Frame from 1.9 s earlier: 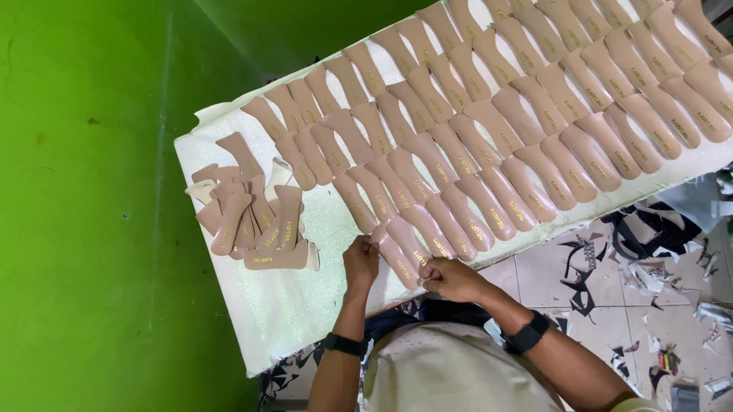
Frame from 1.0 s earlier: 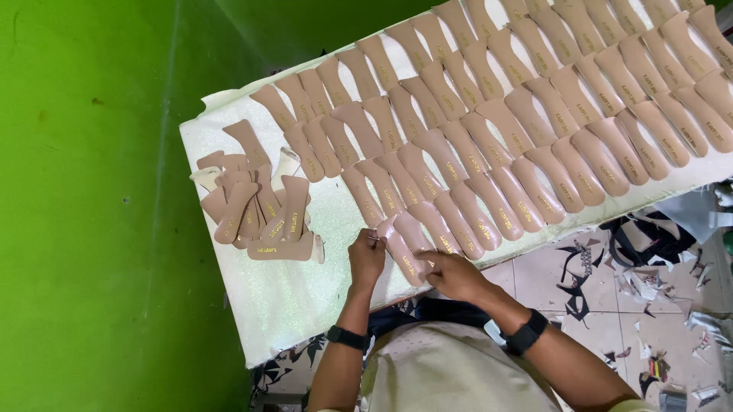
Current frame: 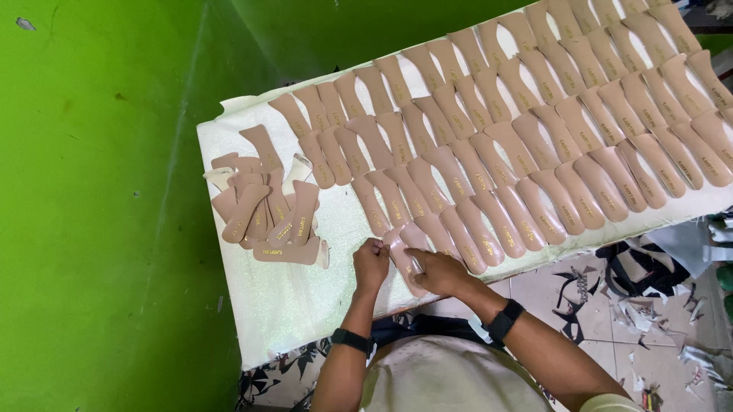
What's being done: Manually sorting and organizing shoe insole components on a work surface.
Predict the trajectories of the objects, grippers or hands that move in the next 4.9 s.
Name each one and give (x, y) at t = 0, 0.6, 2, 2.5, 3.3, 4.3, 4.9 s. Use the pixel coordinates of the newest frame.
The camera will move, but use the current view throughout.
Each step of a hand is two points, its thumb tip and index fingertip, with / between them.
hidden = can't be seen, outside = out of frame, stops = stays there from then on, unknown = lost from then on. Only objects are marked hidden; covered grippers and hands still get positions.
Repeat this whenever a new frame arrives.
pile of tan insole pieces: (259, 204) (259, 204) (259, 204) (251, 197) (251, 199) (217, 153) (206, 150)
left hand: (387, 246)/(381, 246) (389, 245)/(385, 245) (229, 241)/(224, 238) (225, 224)/(215, 217) (249, 206)/(233, 197) (246, 185)/(240, 177) (280, 253)/(266, 227)
right hand: (416, 279)/(406, 250) (415, 280)/(409, 250) (299, 194)/(303, 179) (293, 186)/(304, 177) (287, 196)/(298, 191) (281, 143)/(278, 130) (286, 226)/(301, 201)

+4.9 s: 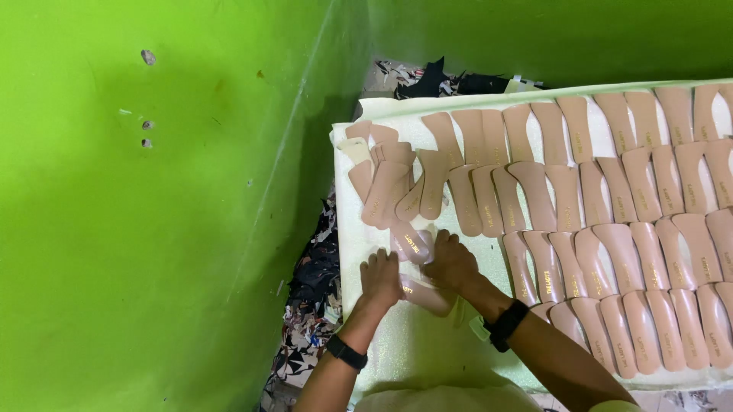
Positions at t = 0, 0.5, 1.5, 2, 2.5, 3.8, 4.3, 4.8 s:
tan insole piece with gold logo: (421, 295) (423, 298) (400, 267) (385, 188) (398, 190) stops
tan insole piece with cream underside: (421, 247) (427, 250) (466, 237) (435, 163) stops
tan insole piece with gold logo: (409, 241) (409, 241) (409, 241) (409, 241) (409, 239) (436, 213) (436, 204) (467, 234)
left hand: (404, 294)/(392, 259) (403, 293)/(398, 266) (378, 274)/(366, 263) (388, 219)/(375, 210) (395, 236)/(377, 225) (385, 243)/(384, 247) (384, 247)/(385, 249) (389, 252)/(387, 252)
right hand: (424, 271)/(443, 244) (427, 263)/(445, 239) (465, 235)/(459, 223) (458, 231)/(466, 213) (409, 250)/(423, 236) (440, 211)/(445, 200) (430, 213)/(452, 212) (469, 233)/(471, 235)

